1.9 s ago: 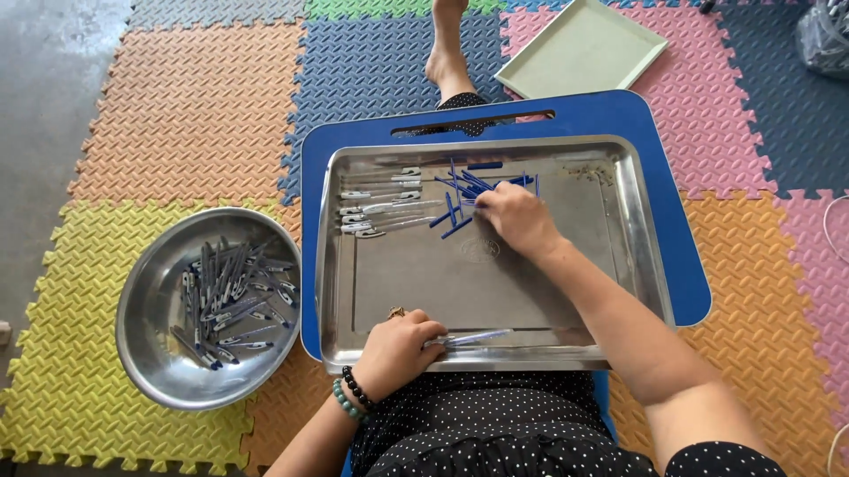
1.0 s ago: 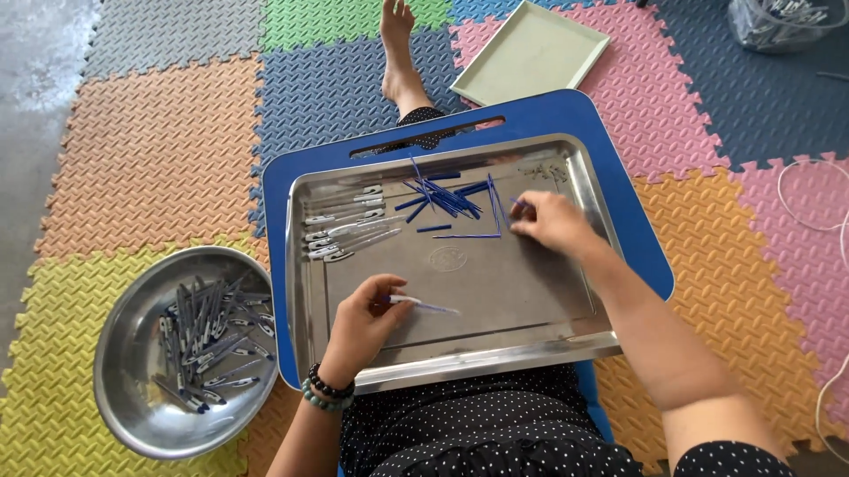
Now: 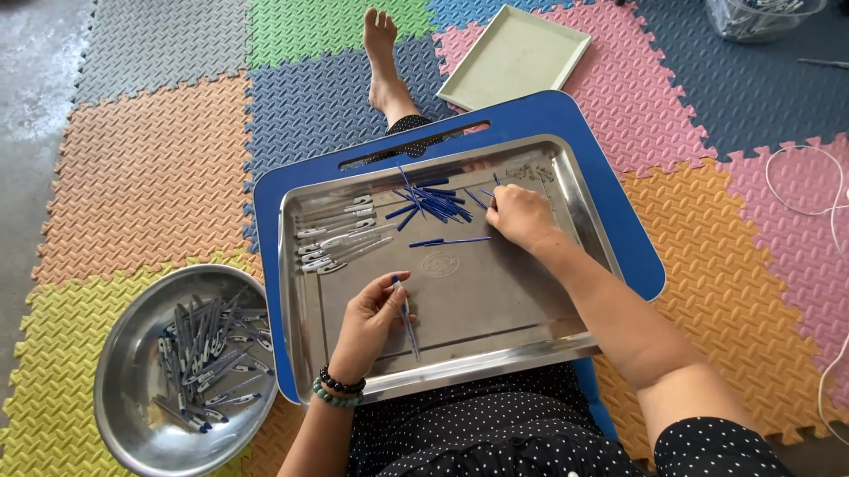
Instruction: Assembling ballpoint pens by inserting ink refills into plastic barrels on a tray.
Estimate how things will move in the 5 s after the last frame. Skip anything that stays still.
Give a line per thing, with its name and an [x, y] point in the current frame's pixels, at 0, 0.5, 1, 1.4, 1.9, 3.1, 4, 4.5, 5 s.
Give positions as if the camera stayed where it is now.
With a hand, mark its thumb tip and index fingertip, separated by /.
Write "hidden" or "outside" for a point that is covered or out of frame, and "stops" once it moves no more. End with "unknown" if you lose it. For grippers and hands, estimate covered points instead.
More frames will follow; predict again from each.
clear pen barrel with white clip: [407, 319] [405, 316] [424, 290] [422, 290] [433, 286] [433, 281] [433, 284] [442, 291] [448, 306]
blue ink refill: [488, 193] [542, 194] [527, 184] [467, 202] [464, 236] [463, 249] [452, 239] [440, 212] [443, 214]
left hand: [400, 290]/[407, 274] [397, 288]/[403, 271] [425, 274]/[417, 247] [418, 272]/[417, 256] [426, 273]/[430, 250] [433, 278]/[428, 250] [436, 279]/[427, 252] [443, 287]/[440, 261] [451, 297]/[452, 272]
right hand: [492, 209]/[499, 211] [545, 205]/[551, 203] [522, 167]/[511, 188] [457, 202]/[451, 207] [438, 254]/[443, 247] [435, 265]/[442, 257] [434, 259]/[439, 224] [432, 239]/[439, 244] [482, 176]/[476, 179]

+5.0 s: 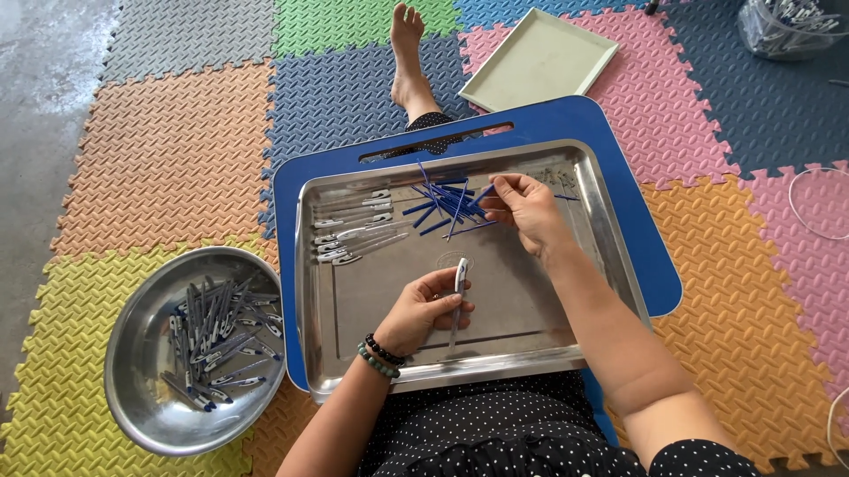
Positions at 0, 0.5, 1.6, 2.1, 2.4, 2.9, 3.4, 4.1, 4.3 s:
clear pen barrel with white clip: [456, 305] [456, 295] [429, 299] [402, 266] [360, 258] [360, 266] [372, 249] stops
blue ink refill: [456, 212] [464, 212] [462, 216] [507, 227] [516, 224] [528, 212] [535, 221] [644, 202] [580, 197]
left hand: [460, 296]/[462, 271] [448, 280]/[452, 262] [435, 275]/[438, 272] [409, 265]/[390, 238] [378, 256]/[390, 247] [379, 263]/[385, 229] [326, 261]/[313, 226] [334, 255]/[330, 278] [331, 326]/[333, 305]
right hand: [499, 177]/[493, 180] [469, 237]/[450, 244] [481, 237]/[466, 243] [510, 224]/[509, 228] [514, 218]/[512, 223] [532, 205]/[519, 202] [533, 219]/[516, 218] [647, 192]/[632, 193] [577, 195]/[567, 194]

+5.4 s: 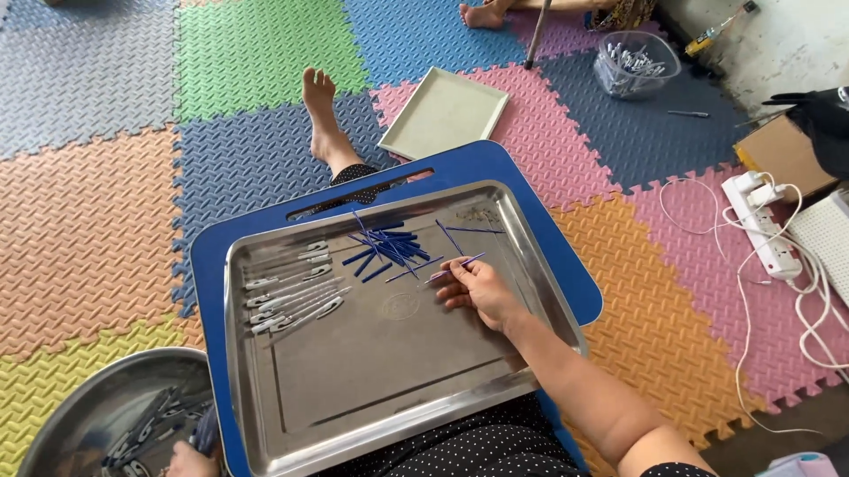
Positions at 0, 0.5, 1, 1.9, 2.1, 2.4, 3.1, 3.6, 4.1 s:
blue ink refill: [456, 268] [455, 275] [451, 276] [466, 272] [468, 267] [491, 230] [487, 202] [484, 237] [421, 263]
bunch of pens: [203, 432] [155, 456] outside [411, 362] [403, 375] stops
clear pen barrel with white clip: hidden hidden hidden [401, 334] [381, 326] [382, 332] [370, 312] [369, 313] [363, 326]
right hand: [454, 262]/[443, 268] [455, 268]/[445, 276] [452, 268]/[442, 275] [467, 264]/[457, 271] [471, 258]/[458, 267] [487, 220]/[477, 237] [486, 192]/[475, 199] [486, 249]/[492, 245] [415, 263]/[411, 265]

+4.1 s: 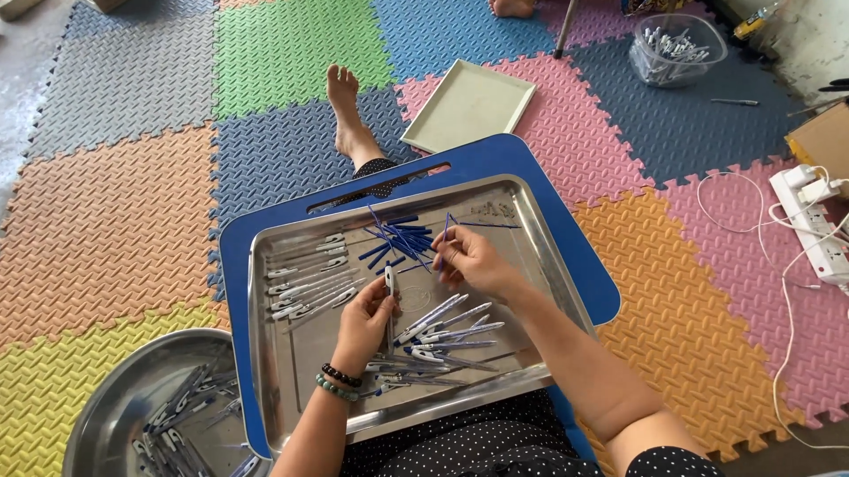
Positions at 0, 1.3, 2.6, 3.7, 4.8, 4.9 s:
blue ink refill: [446, 241] [445, 262] [429, 303] [455, 227] [446, 234] [470, 213]
clear pen barrel with white clip: [390, 302] [398, 300] [405, 303] [408, 331] [397, 317] [374, 296]
left hand: [389, 300]/[386, 279] [396, 301]/[393, 277] [404, 301]/[399, 278] [410, 327]/[416, 285] [399, 311]/[394, 267] [375, 295]/[363, 257]
right hand: [440, 241]/[435, 243] [424, 274]/[429, 268] [409, 302]/[403, 293] [463, 203]/[458, 213] [436, 241]/[439, 244] [458, 220]/[462, 224]

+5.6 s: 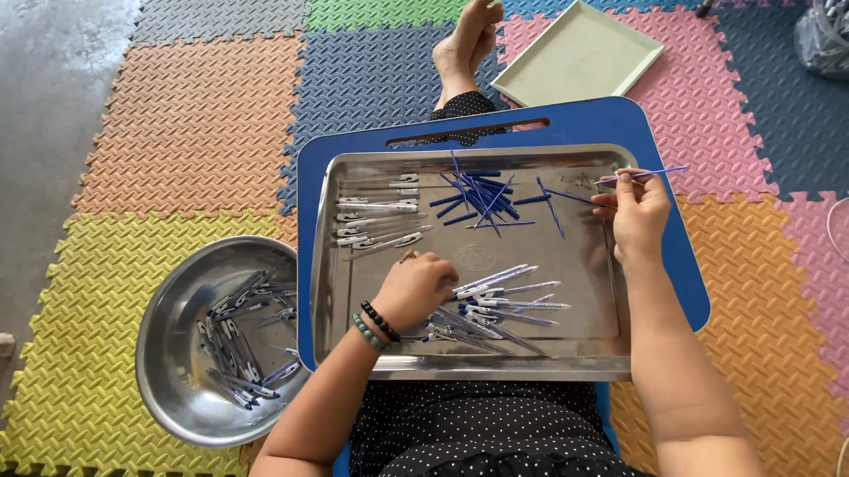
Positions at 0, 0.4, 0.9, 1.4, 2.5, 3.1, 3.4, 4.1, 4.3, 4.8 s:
blue ink refill: [642, 175] [623, 175] [504, 234] [498, 246] [494, 209] [497, 215] [520, 213] [489, 223] [493, 210] [493, 212]
clear pen barrel with white clip: [486, 280] [487, 275] [462, 270] [465, 275] [470, 287] [470, 297] [467, 310] [453, 284] [448, 294] [455, 297]
left hand: [447, 293]/[451, 282] [459, 283]/[460, 271] [447, 235]/[457, 230] [450, 239]/[456, 234] [470, 262]/[469, 248] [477, 274]/[478, 263] [479, 280]/[483, 261] [460, 253]/[467, 250] stops
right hand: [630, 174]/[624, 173] [621, 172]/[616, 173] [472, 250]/[477, 242] [465, 267]/[472, 254] [494, 228]/[489, 219] [488, 240]/[484, 244] [540, 199]/[533, 202] [476, 246]/[472, 258] [494, 228]/[485, 238] [490, 238]/[480, 241]

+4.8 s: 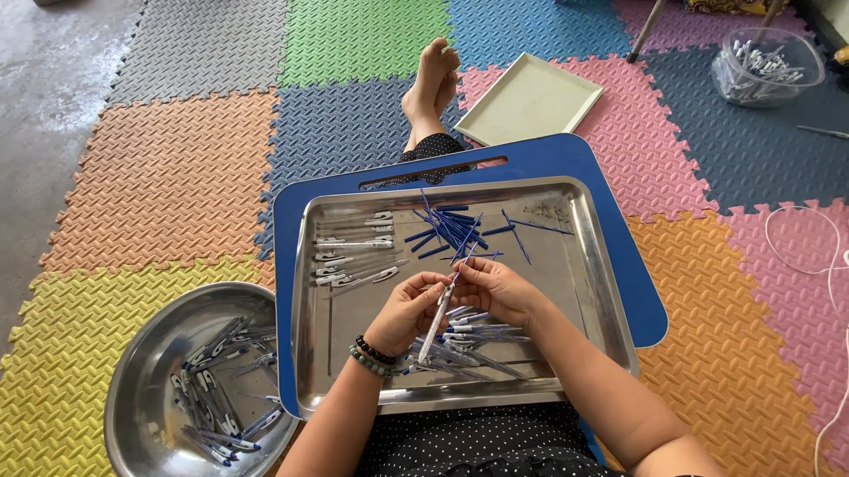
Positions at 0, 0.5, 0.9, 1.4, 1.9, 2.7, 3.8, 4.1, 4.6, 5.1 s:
blue ink refill: [466, 240] [467, 237] [595, 184] [572, 187] [507, 228] [476, 265] [473, 276] [472, 270] [467, 242] [510, 231]
clear pen barrel with white clip: [435, 322] [436, 322] [400, 271] [354, 263] hidden hidden hidden hidden hidden hidden
clear pen barrel with white clip: hidden hidden hidden [458, 308] [463, 305] [431, 298] [440, 300] [439, 299] [448, 323] [448, 333]
blue ink refill: [462, 265] [469, 259] [481, 274] [481, 274] [481, 274] hidden hidden hidden hidden hidden
left hand: [436, 285]/[444, 281] [436, 281]/[445, 279] [375, 253]/[374, 239] [332, 255]/[325, 257] [438, 321]/[434, 310] [420, 267]/[424, 265] [434, 280]/[431, 271] [432, 277]/[433, 268] [448, 295]/[452, 288] [453, 308]/[462, 289]
right hand: [465, 263]/[456, 267] [475, 252]/[470, 252] [586, 182]/[587, 184] [562, 188]/[562, 188] [500, 241]/[501, 237] [453, 282]/[458, 274] [439, 292]/[445, 284] [443, 283]/[445, 261] [455, 270]/[456, 280] [526, 226]/[515, 225]

